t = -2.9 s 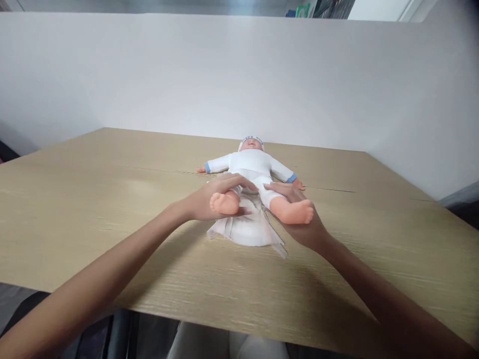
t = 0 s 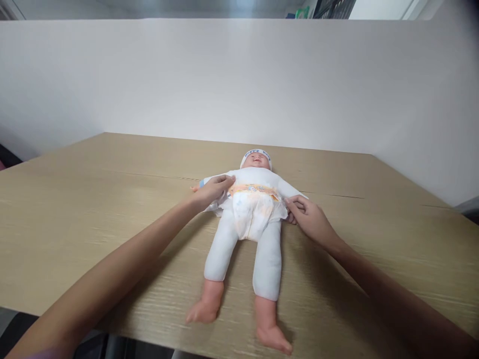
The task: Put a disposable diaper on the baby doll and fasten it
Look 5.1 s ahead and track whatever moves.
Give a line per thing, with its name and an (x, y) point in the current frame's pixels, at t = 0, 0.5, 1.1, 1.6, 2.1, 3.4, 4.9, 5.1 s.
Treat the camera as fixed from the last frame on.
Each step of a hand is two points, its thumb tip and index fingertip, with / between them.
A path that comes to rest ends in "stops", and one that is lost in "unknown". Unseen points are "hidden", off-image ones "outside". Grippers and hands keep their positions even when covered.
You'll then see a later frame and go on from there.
white disposable diaper: (252, 209) (253, 221) (252, 223) (252, 224) (252, 226) (253, 213) (250, 220) (247, 215)
left hand: (240, 175)/(234, 188) (290, 202)/(283, 199) (285, 212)/(277, 197) (285, 214)/(278, 194) (282, 212)/(276, 195) (239, 185)/(240, 181) (225, 182)/(215, 194) (232, 182)/(220, 195)
right hand: (284, 200)/(284, 208) (289, 219)/(299, 221) (295, 217)/(303, 229) (289, 196)/(298, 211) (270, 195)/(281, 206) (300, 204)/(285, 194) (226, 199)/(229, 207) (230, 191)/(238, 183)

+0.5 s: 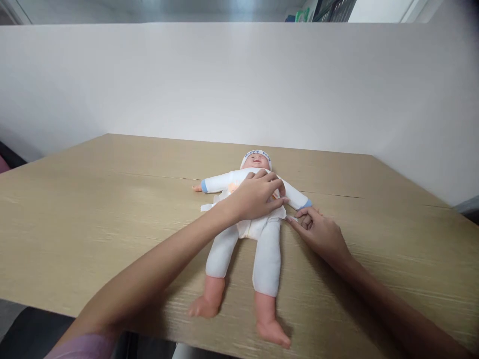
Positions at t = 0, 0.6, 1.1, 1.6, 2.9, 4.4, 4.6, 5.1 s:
left hand: (289, 201)/(282, 198) (285, 211)/(277, 197) (284, 213)/(277, 193) (281, 211)/(276, 195) (240, 185)/(240, 180) (225, 181)/(216, 193) (233, 181)/(221, 194) (235, 172)/(234, 189)
right hand: (289, 218)/(298, 220) (294, 216)/(302, 228) (288, 195)/(297, 210) (270, 194)/(280, 205) (299, 203)/(284, 193) (227, 198)/(229, 206) (231, 190)/(239, 182) (237, 185)/(247, 192)

